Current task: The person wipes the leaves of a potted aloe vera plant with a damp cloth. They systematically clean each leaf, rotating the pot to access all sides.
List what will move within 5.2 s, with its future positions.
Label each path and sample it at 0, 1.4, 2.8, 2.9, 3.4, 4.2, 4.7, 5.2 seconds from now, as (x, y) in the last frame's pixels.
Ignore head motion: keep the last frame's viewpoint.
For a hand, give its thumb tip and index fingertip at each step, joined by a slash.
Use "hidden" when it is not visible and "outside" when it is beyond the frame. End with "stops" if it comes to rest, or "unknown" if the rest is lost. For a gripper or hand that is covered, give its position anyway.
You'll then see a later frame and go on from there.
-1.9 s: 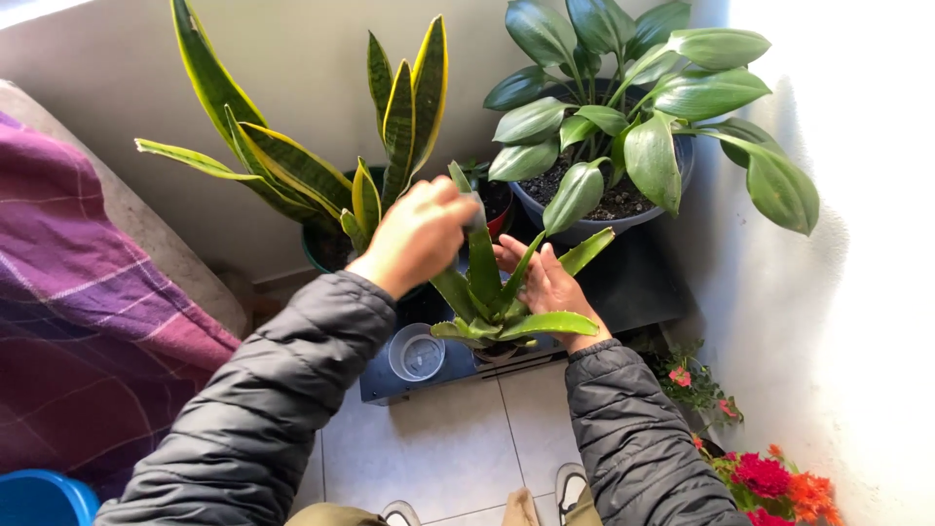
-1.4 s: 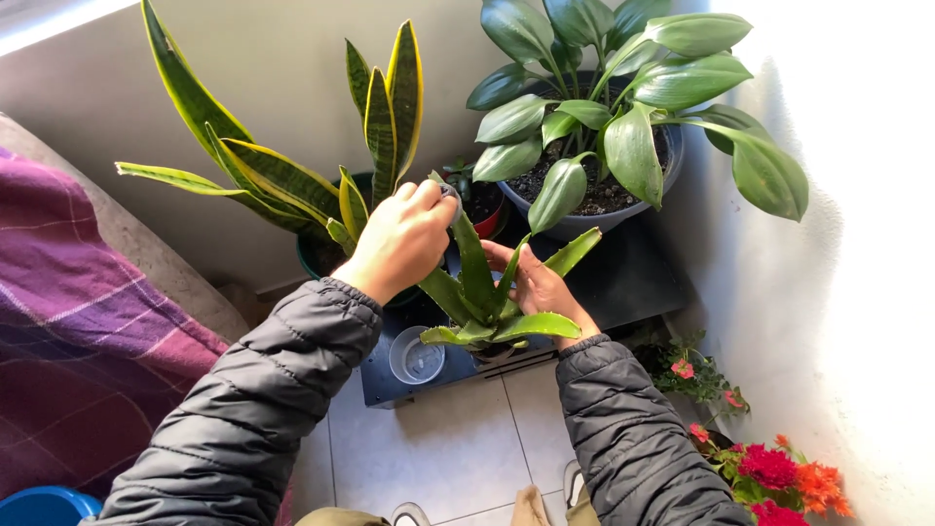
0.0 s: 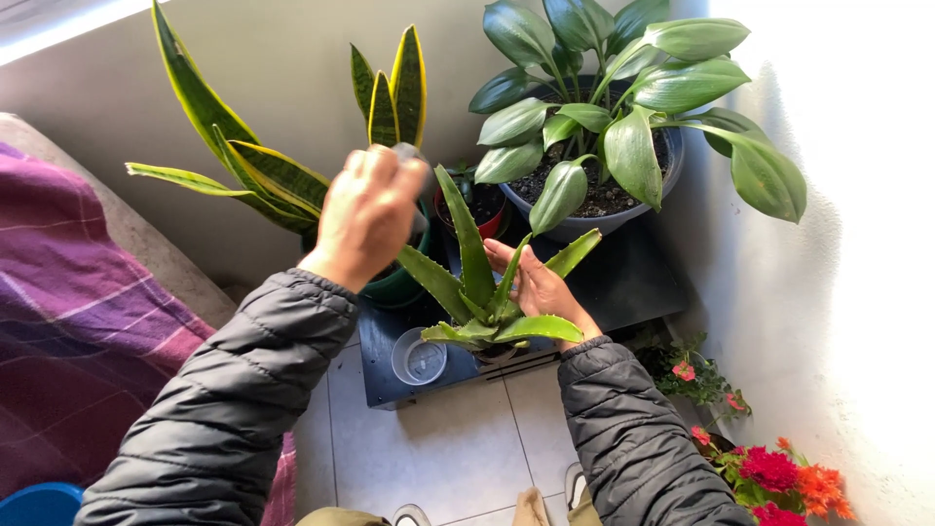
grey cloth: (408, 155) (405, 253) hidden hidden hidden (416, 325) (393, 303) (397, 297)
left hand: (404, 180)/(411, 172) (422, 271)/(438, 266) (428, 317)/(439, 295) (431, 313)/(439, 292) (440, 318)/(443, 305) (442, 305)/(448, 312) (404, 277)/(417, 291) (416, 270)/(418, 275)
right hand: (523, 243)/(484, 237) (526, 240)/(484, 239) (528, 240)/(484, 239) (528, 240)/(483, 239) (522, 243)/(483, 240) (513, 252)/(488, 265) stops

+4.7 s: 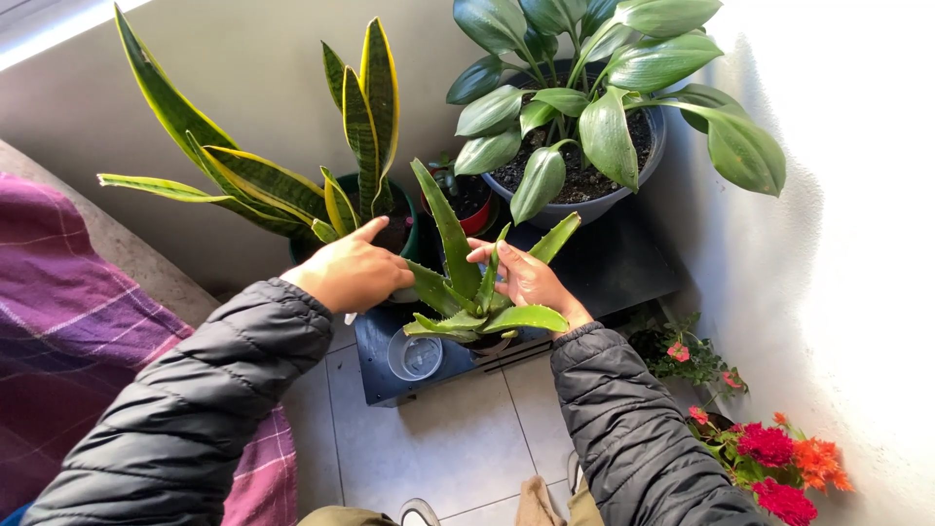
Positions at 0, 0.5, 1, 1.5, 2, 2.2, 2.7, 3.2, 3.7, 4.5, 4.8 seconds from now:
grey cloth: (377, 302) (382, 296) (393, 248) (330, 272) (417, 384) (490, 360) (558, 367) (492, 476) (568, 366) (598, 308) (563, 303)
left hand: (387, 276)/(402, 289) (400, 269)/(402, 273) (375, 241)/(384, 222) (290, 228)/(291, 237) (366, 319)/(374, 320) (487, 342)/(475, 308) (482, 302)/(502, 289) (540, 323)/(552, 328) (546, 420)/(526, 333) (387, 316)/(396, 282) (369, 308)/(420, 285)
right hand: (500, 239)/(472, 256) (501, 239)/(470, 257) (506, 234)/(471, 242) (566, 223)/(518, 210) (645, 319)/(611, 247) (526, 342)/(517, 299) (626, 292)/(574, 273) (512, 367)/(541, 342) (599, 219)/(599, 157) (549, 247)/(520, 226) (526, 275)/(513, 256)

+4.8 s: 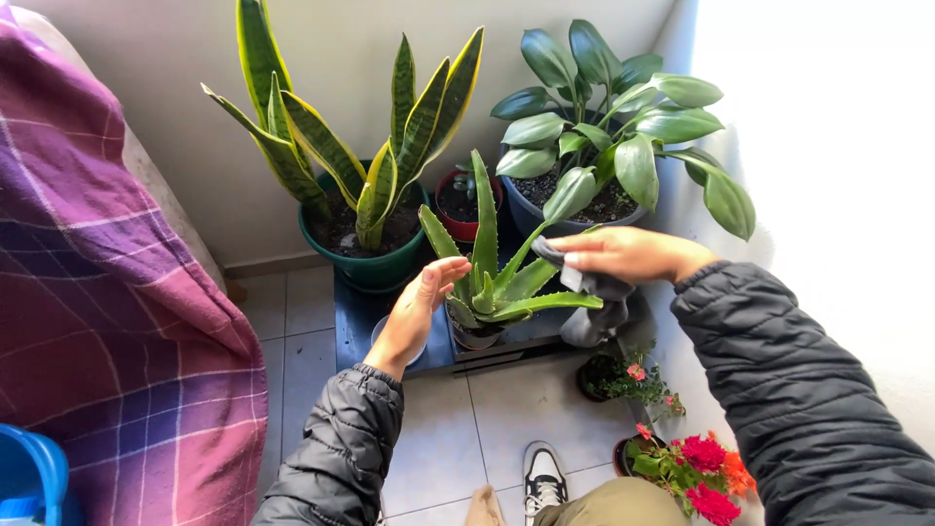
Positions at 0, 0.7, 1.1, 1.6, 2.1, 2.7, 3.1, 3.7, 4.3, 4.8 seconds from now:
grey cloth: (592, 292) (529, 275) (521, 280) (510, 284) (505, 292) (507, 284) (538, 330) (525, 269) (545, 268) (521, 288)
left hand: (426, 267)/(464, 259) (438, 277)/(476, 278) (435, 273)/(485, 280) (445, 268)/(488, 294) (442, 267)/(491, 295) (440, 266)/(488, 294) (441, 267)/(486, 294) (437, 267)/(483, 294) (433, 271)/(479, 296) (435, 275)/(478, 295)
right hand: (568, 262)/(550, 249) (545, 282)/(518, 267) (528, 296)/(501, 269) (526, 296)/(501, 286) (510, 303)/(504, 297) (513, 292)/(516, 291) (507, 293)/(503, 298) (533, 274)/(524, 272) (556, 265)/(546, 262) (520, 280)/(531, 285)

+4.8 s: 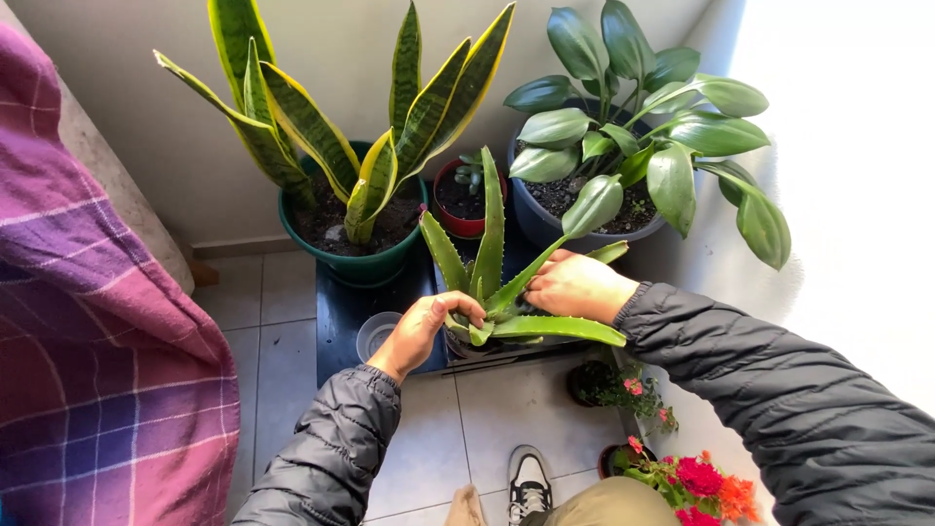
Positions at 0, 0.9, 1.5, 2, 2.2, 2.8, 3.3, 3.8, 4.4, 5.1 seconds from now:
grey cloth: (529, 302) (530, 301) (530, 300) hidden hidden hidden (591, 302) (658, 368) (603, 449) (440, 380)
left hand: (441, 295)/(486, 315) (436, 294)/(487, 313) (437, 292)/(487, 312) (439, 291)/(488, 313) (439, 292)/(488, 314) (439, 293)/(487, 312) (435, 297)/(484, 312) (432, 326)/(436, 326) (520, 436)/(525, 436) (456, 398)/(444, 355)
right hand: (529, 294)/(541, 299) (535, 302)/(528, 303) (535, 295)/(529, 293) (528, 302)/(518, 304) (536, 297)/(521, 298) (533, 301)/(523, 299) (589, 309)/(581, 289) (698, 327)/(688, 260) (671, 469)/(724, 358) (440, 395)/(430, 356)

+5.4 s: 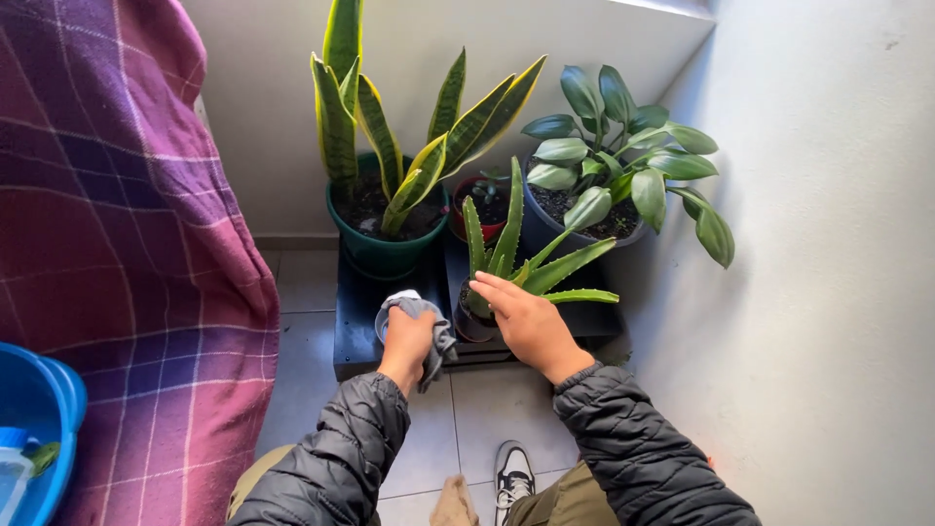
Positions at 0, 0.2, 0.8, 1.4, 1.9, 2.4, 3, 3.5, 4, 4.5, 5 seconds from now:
grey cloth: (424, 330) (442, 323) (453, 268) (479, 233) (478, 255) (479, 246) (491, 233) (487, 234) (474, 253) (439, 224) (442, 246)
left hand: (431, 313)/(409, 306) (449, 310)/(413, 285) (453, 266)/(446, 239) (482, 256)/(489, 215) (464, 271)/(488, 248) (458, 262)/(489, 243) (475, 251)/(503, 222) (470, 252)/(500, 226) (458, 264)/(482, 256) (430, 207)/(431, 198) (441, 218)/(443, 212)
right hand: (496, 302)/(472, 285) (501, 295)/(487, 268) (496, 277)/(488, 267) (496, 214)/(495, 181) (505, 230)/(502, 213) (514, 227)/(512, 212) (516, 226)/(519, 215) (517, 226)/(520, 216) (517, 230)/(525, 218) (500, 228)/(504, 215) (518, 219)/(521, 199)

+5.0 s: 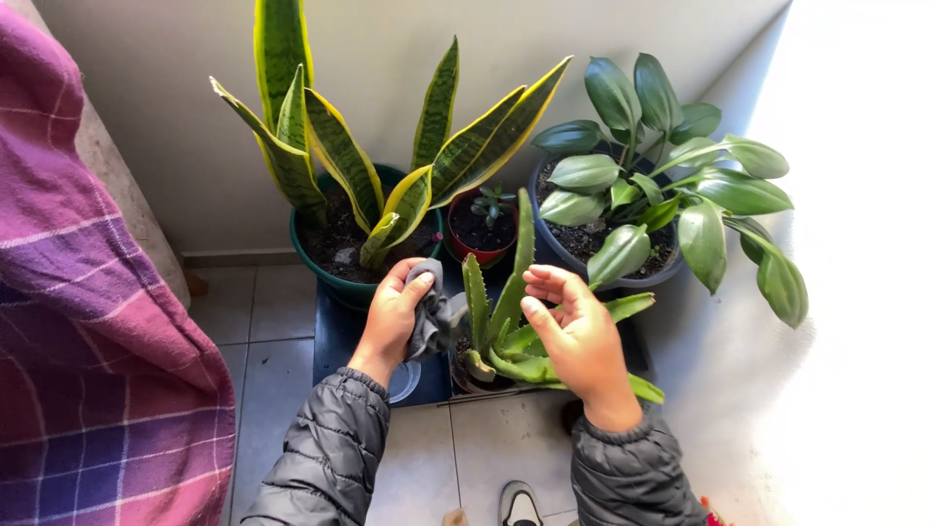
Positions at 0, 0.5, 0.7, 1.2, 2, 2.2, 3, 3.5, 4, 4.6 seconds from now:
grey cloth: (428, 310) (432, 339) (429, 344) (428, 370) (450, 399) (446, 400) (440, 426) (447, 429) (449, 428) (438, 421)
potted aloe vera plant: (494, 348) (494, 348) (494, 348) (512, 367) (509, 371) (508, 374) (503, 361) (506, 362) (505, 358) (503, 354)
left hand: (426, 274)/(429, 264) (427, 327)/(442, 284) (425, 325)/(434, 284) (435, 356)/(452, 325) (456, 374)/(468, 343) (453, 373)/(465, 349) (460, 398)/(472, 378) (462, 403)/(457, 365) (471, 398)/(467, 367) (456, 400)/(453, 357)
right hand: (527, 301)/(531, 269) (612, 494)/(573, 465) (538, 509)/(526, 502) (511, 411)/(530, 385) (519, 402)/(525, 391) (523, 403)/(523, 391) (532, 371)/(528, 342) (533, 358)/(528, 347) (526, 341)/(520, 334) (535, 341)/(521, 352)

